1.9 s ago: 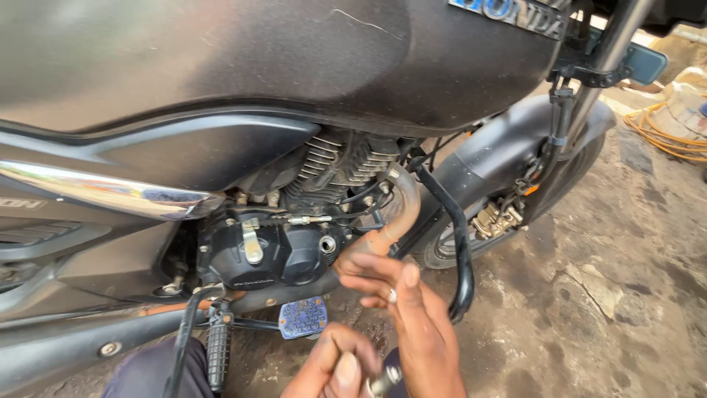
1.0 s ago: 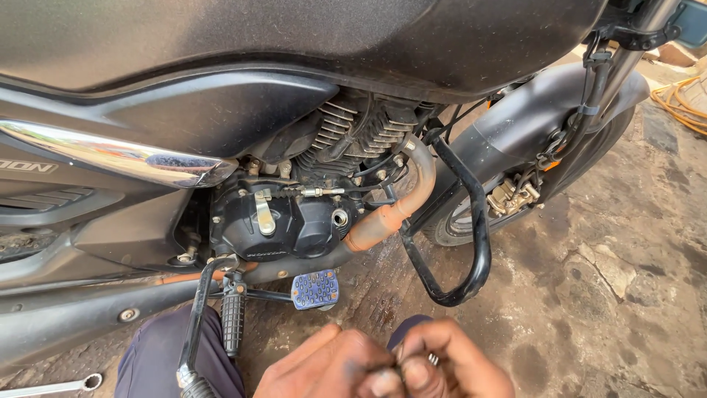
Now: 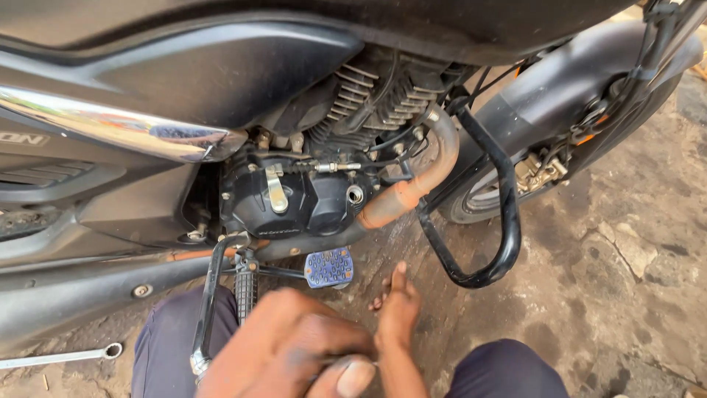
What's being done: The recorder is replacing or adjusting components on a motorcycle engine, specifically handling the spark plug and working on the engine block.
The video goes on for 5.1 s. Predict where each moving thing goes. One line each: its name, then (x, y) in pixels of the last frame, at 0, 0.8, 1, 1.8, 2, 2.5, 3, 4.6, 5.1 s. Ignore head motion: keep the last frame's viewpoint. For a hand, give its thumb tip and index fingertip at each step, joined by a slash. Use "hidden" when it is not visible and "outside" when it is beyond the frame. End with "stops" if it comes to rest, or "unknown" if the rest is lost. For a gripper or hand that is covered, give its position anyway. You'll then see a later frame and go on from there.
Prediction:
spark plug: hidden hidden hidden (353, 271) (335, 256) (352, 267) (336, 283) (345, 312) (370, 289)
blue-handled pliers: hidden (306, 302) (339, 305) (394, 310) (463, 270) (419, 278) (429, 263) hidden hidden
left hand: (370, 357)/(362, 341) (291, 298)/(289, 308) (289, 323)/(282, 332) (339, 271)/(369, 269) (333, 266)/(355, 245) (350, 276)/(340, 266) (357, 288)/(341, 269) (322, 293)/(365, 311) (382, 333)/(378, 339)

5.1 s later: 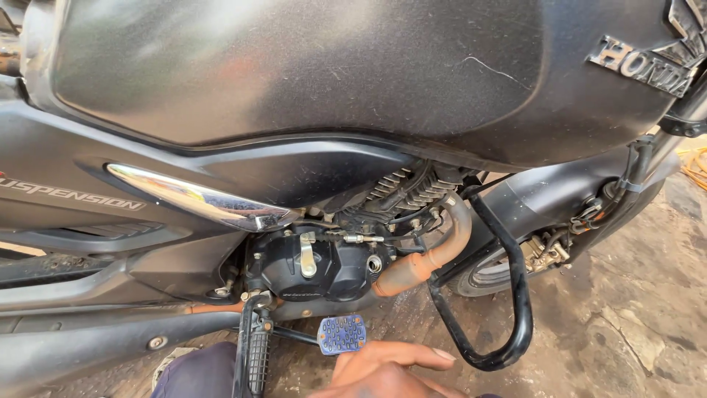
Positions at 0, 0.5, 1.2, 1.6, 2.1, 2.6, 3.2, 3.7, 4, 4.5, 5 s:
spark plug: (426, 354) (441, 338) (448, 280) (435, 263) (429, 264) (444, 280) (451, 287) (444, 282) (464, 293) (468, 290) (455, 288)
left hand: (445, 395)/outside (426, 324)/(433, 313) (437, 282)/(430, 254) (429, 245)/(411, 252) (417, 243)/(405, 276) (436, 257)/(414, 282) (446, 262)/(423, 259) (444, 258)/(421, 275) (435, 258)/(402, 293) (449, 279)/(448, 267) (418, 245)/(394, 286)

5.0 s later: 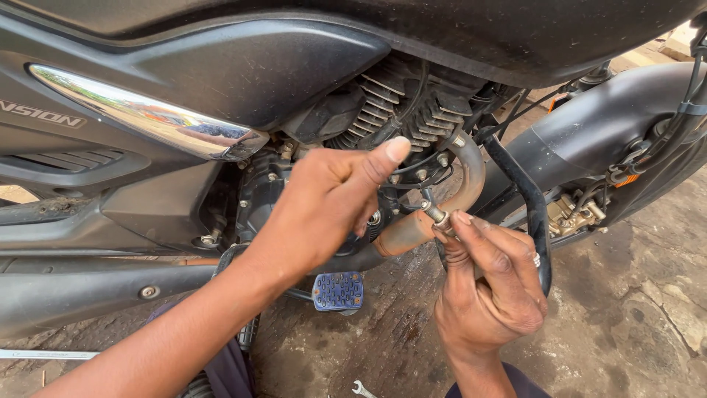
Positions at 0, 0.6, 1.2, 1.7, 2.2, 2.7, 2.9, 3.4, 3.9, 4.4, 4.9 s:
spark plug: (441, 219) (453, 222) (450, 223) (452, 219) (452, 217) (448, 215) (436, 224) (441, 115) (426, 109) (420, 110) hidden
black spark plug cap with lead: (387, 130) (387, 130) (387, 130) (387, 130) (387, 130) (387, 130) (387, 130) (397, 127) (366, 110) stops
left hand: (395, 166)/(371, 219) (423, 204)/(429, 181) (428, 195)/(419, 187) (430, 189)/(425, 203) (428, 199)/(418, 196) (432, 186)/(413, 202) (427, 183)/(401, 205) (389, 175)/(405, 135) (374, 172)/(367, 173) (379, 171)/(377, 163) (376, 173)/(372, 166)
right hand: (442, 230)/(454, 221) (446, 230)/(464, 208) (440, 230)/(460, 206) (450, 233)/(452, 211) (440, 228)/(457, 201) (440, 229)/(461, 200) (439, 235)/(456, 206) (453, 115)/(457, 96) (431, 108)/(430, 94) (431, 119)/(433, 113) (434, 124)/(440, 122)

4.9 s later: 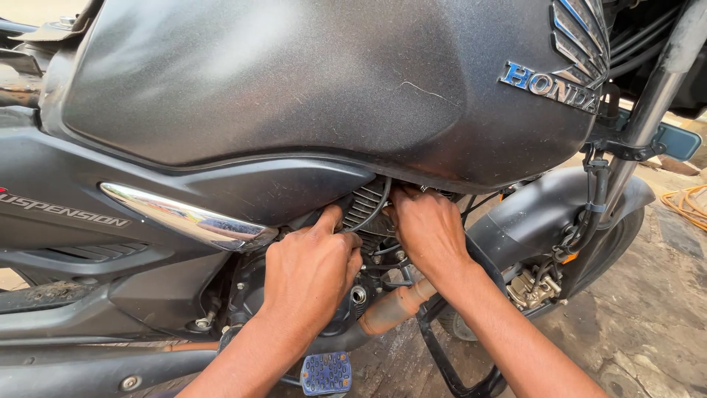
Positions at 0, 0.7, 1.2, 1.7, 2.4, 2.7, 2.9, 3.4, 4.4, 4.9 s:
right hand: (399, 212)/(404, 210) (398, 214)/(398, 197) (384, 213)/(397, 200) (387, 213)/(395, 201) (386, 210)/(397, 201) (385, 210)/(395, 203) (382, 219)/(389, 204) (377, 221)/(387, 201) (378, 218)/(392, 201) (381, 216)/(388, 198)

